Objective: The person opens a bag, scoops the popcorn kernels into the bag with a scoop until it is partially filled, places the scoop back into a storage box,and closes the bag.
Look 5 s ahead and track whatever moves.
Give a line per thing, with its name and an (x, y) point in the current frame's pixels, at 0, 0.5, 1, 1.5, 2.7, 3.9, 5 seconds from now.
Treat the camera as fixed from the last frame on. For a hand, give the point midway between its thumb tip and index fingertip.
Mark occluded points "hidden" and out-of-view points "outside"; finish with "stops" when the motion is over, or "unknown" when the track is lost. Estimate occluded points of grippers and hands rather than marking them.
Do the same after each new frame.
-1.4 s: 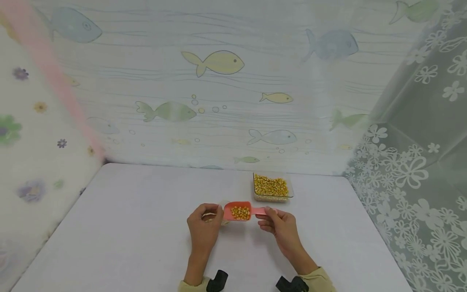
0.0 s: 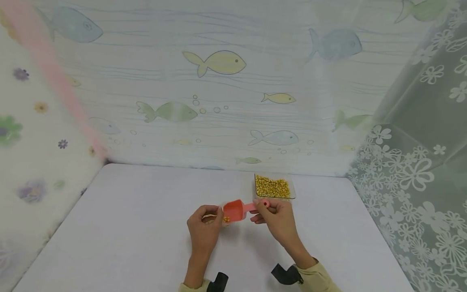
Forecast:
pink plastic scoop: (237, 210) (238, 210) (258, 201) (285, 187) (281, 190) (282, 185) (281, 184)
right hand: (252, 204) (256, 204) (280, 196) (299, 181) (297, 186) (300, 190) (299, 191)

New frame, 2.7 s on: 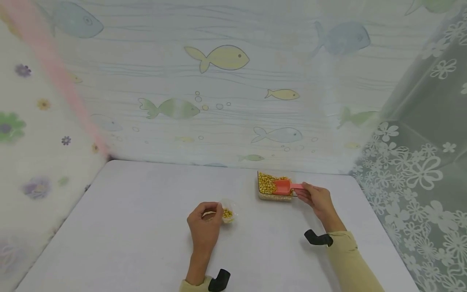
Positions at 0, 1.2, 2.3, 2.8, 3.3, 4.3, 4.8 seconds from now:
pink plastic scoop: (285, 187) (286, 182) (284, 182) (268, 196) (250, 207) (240, 208) (239, 208)
right hand: (300, 184) (303, 188) (303, 189) (288, 199) (271, 206) (259, 204) (257, 201)

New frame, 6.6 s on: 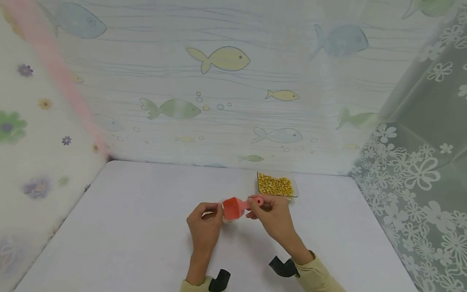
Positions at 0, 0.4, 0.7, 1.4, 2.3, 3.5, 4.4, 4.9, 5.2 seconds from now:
pink plastic scoop: (236, 208) (239, 208) (254, 203) (304, 187) (289, 189) (288, 185) stops
right hand: (245, 201) (255, 202) (276, 199) (318, 183) (303, 185) (305, 189) (311, 189) stops

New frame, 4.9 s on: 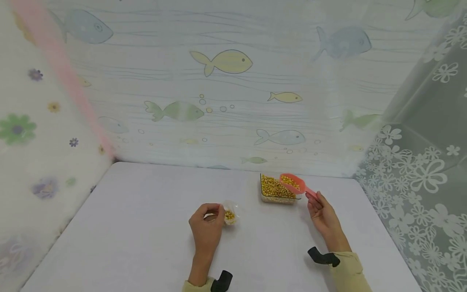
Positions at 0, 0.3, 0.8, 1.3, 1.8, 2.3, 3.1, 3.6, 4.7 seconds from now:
pink plastic scoop: (294, 184) (291, 185) (281, 194) (259, 205) (244, 211) (241, 209) (241, 211) (239, 209) (236, 209)
right hand: (314, 192) (312, 192) (302, 198) (280, 204) (264, 208) (261, 206) (260, 205) (255, 201) (245, 201)

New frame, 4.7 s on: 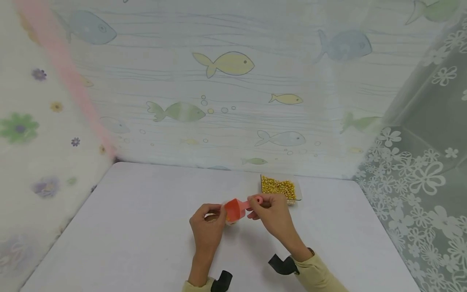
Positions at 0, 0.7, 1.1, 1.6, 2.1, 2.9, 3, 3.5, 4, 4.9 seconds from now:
pink plastic scoop: (237, 209) (239, 209) (247, 207) (270, 202) (301, 189) (288, 191) (287, 190) (285, 190) (286, 190) (291, 187)
small clear plastic bag: (229, 221) (229, 221) (229, 216) (231, 215) (231, 215) (230, 214) (230, 214) (228, 209) (230, 213) (232, 217)
right hand: (245, 201) (250, 202) (265, 200) (292, 197) (322, 188) (302, 185) (301, 185) (302, 188) (301, 191) (310, 194)

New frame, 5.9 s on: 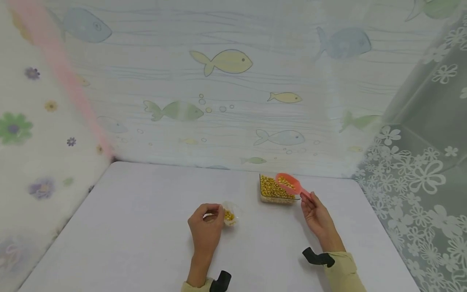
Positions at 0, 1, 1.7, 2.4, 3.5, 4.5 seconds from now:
pink plastic scoop: (290, 184) (253, 207) (241, 209) (239, 210) (235, 209) (244, 208)
right hand: (307, 192) (274, 206) (262, 206) (257, 203) (240, 200) (260, 198)

